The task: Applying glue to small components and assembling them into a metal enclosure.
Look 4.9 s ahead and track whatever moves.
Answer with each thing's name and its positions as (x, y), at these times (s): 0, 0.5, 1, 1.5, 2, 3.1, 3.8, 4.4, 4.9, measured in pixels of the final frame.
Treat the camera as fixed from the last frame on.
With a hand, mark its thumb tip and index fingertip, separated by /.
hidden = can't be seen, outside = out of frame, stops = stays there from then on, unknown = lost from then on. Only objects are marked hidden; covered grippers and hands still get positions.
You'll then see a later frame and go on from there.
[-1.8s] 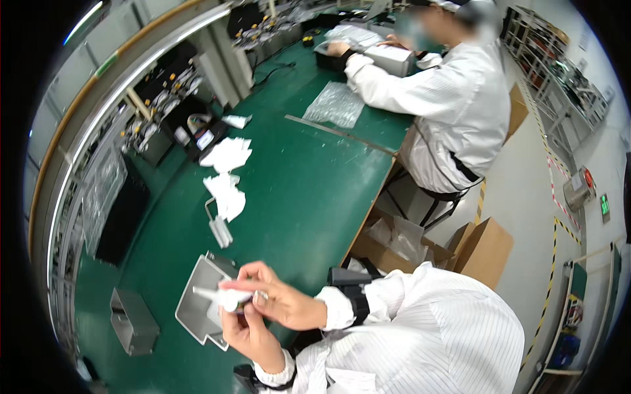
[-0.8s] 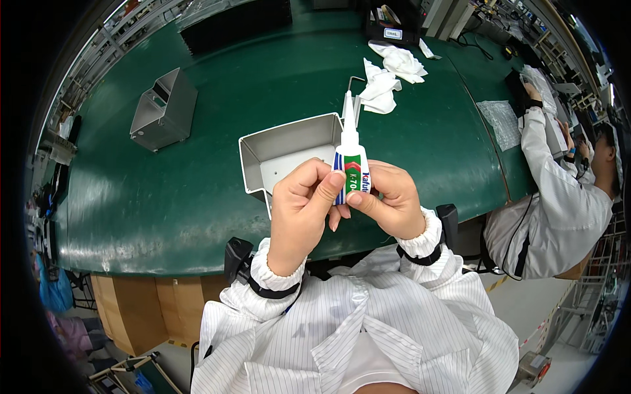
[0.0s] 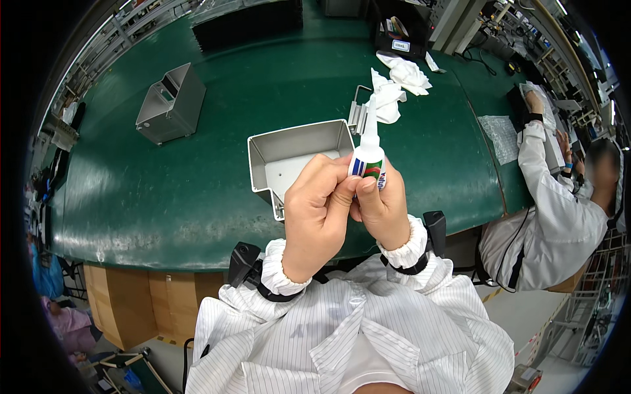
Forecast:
white glue tube with green and blue label: (368, 161) (370, 164) (394, 136) (356, 172) (376, 169) (323, 195) hidden hidden hidden
gray metal enclosure: (294, 160) (294, 160) (294, 160) (294, 160) (315, 170) (323, 163) (338, 167) (344, 165) (348, 166)
left hand: (355, 177)/(359, 180) (356, 183)/(353, 190) (221, 141)/(237, 138) (270, 150)/(286, 151) (286, 150)/(286, 134) (279, 205)/(264, 130) (285, 214)/(278, 136) (286, 211)/(281, 130) (287, 211)/(289, 130)
right hand: (365, 173)/(349, 173) (358, 180)/(347, 192) (401, 142)/(370, 162) (348, 180)/(353, 192) (372, 182)/(361, 172) (312, 203)/(326, 203) (305, 195)/(307, 180) (303, 194)/(305, 179) (306, 189)/(307, 175)

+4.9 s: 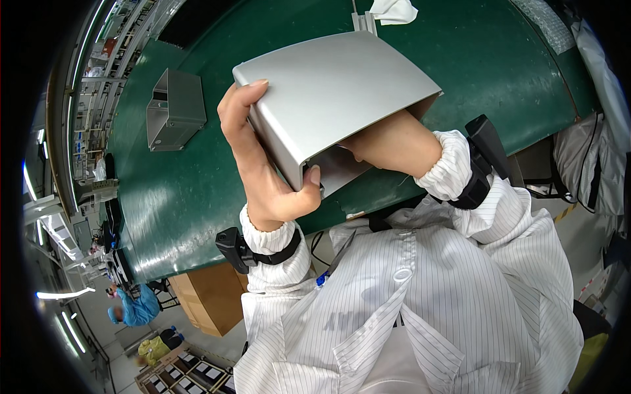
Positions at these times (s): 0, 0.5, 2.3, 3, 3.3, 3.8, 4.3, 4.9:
gray metal enclosure: (332, 101) (342, 101) (404, 89) (399, 88) (402, 86) (423, 99) (370, 76) (302, 80)
left hand: (306, 172)/(257, 87) (312, 171)/(262, 82) (338, 162)/(300, 56) (351, 158)/(294, 48) (351, 157)/(298, 47) (356, 89)/outside (361, 19)/outside (304, 14)/outside
right hand: (327, 136)/(324, 119) (329, 132)/(330, 117) (345, 130)/(348, 117) (348, 131)/(348, 117) (348, 125)/(349, 112) (345, 94)/(362, 89) (355, 81)/(358, 64) (367, 81)/(376, 73)

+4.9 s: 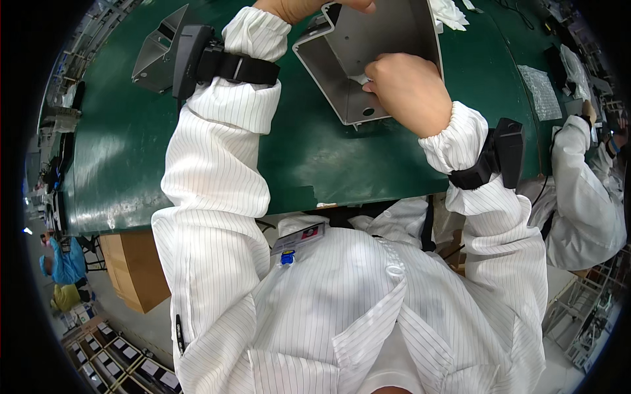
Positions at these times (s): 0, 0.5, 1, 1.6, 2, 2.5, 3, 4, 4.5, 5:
white glue tube with green and blue label: (367, 80) (361, 77) (368, 74) (363, 72) (359, 68) (352, 62) (355, 64) (355, 65) (361, 73) (367, 77)
gray metal enclosure: (367, 57) (336, 49) (342, 42) (338, 45) (336, 43) (340, 43) (343, 43) (347, 44) stops
left hand: (379, 8)/outside (319, 8)/outside (318, 5)/outside (314, 6)/outside (312, 6)/outside unknown
right hand: (373, 88)/(383, 84) (365, 84)/(375, 73) (378, 82)/(385, 72) (371, 81)/(381, 70) (367, 80)/(379, 69) (358, 71)/(372, 63) (364, 73)/(375, 66) (365, 72)/(372, 67) (373, 81)/(380, 75) (381, 86)/(385, 81)

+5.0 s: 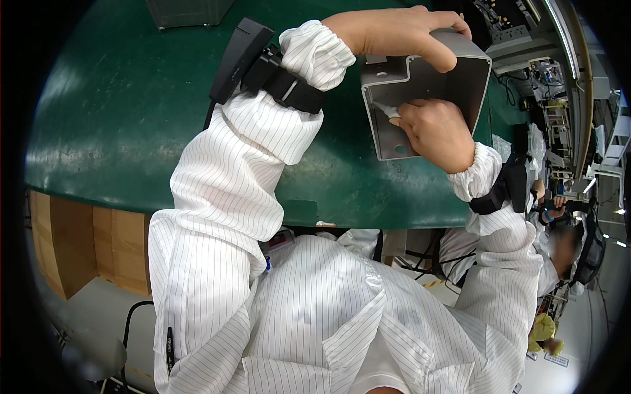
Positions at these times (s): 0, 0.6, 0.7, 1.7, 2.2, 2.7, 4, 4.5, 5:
white glue tube with green and blue label: (393, 112) (393, 117) (393, 118) (392, 112) (391, 109) (415, 104) (414, 96) (404, 92) (403, 93)
gray metal enclosure: (425, 91) (429, 98) (428, 99) (448, 115) (447, 118) (446, 116) (449, 118) (449, 118) (456, 120)
left hand: (450, 63)/(465, 36) (453, 74)/(464, 42) (452, 74)/(464, 41) (461, 102)/(472, 70) (453, 98)/(467, 76) (464, 100)/(469, 73) (466, 93)/(472, 73) (465, 94)/(470, 72) (476, 103)/(479, 81)
right hand: (402, 125)/(407, 123) (400, 130)/(405, 128) (399, 130)/(404, 127) (382, 118)/(384, 115) (391, 114)/(396, 115) (405, 110)/(410, 102) (400, 98)/(403, 88) (395, 95)/(391, 112) (396, 93)/(396, 114)

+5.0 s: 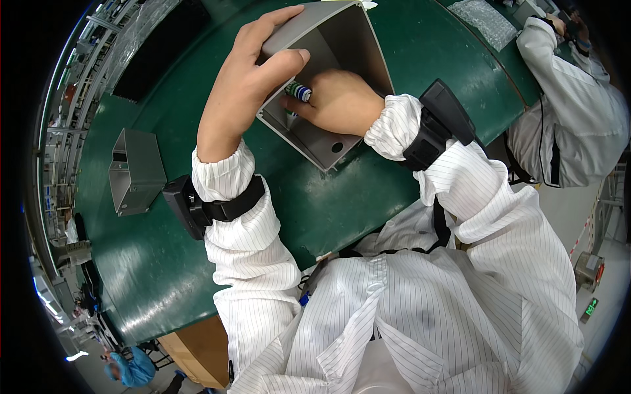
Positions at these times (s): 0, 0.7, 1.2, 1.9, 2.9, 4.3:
white glue tube with green and blue label: (297, 93) (301, 95) (301, 96) (305, 95) (323, 86) (333, 83)
right hand: (286, 105)/(317, 109) (292, 105)/(316, 106) (293, 107)/(317, 109) (297, 105)/(323, 108) (307, 99)/(333, 102) (318, 89)/(340, 95)

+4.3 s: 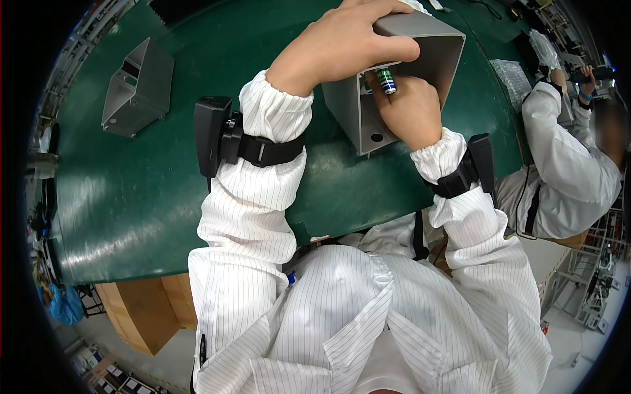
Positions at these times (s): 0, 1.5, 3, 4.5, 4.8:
white glue tube with green and blue label: (385, 81) (356, 85) (376, 84) (368, 79) (371, 79)
gray metal enclosure: (392, 79) (384, 69) (405, 98) (412, 103) (419, 105)
left hand: (409, 48)/(400, 11) (326, 43)/(328, 24) (405, 91)/(376, 17) (416, 98)/(386, 22) (420, 116)/(395, 15)
right hand: (370, 80)/(384, 94) (364, 96)/(369, 99) (358, 97)/(368, 109) (356, 100)/(366, 102) (359, 102)/(368, 103)

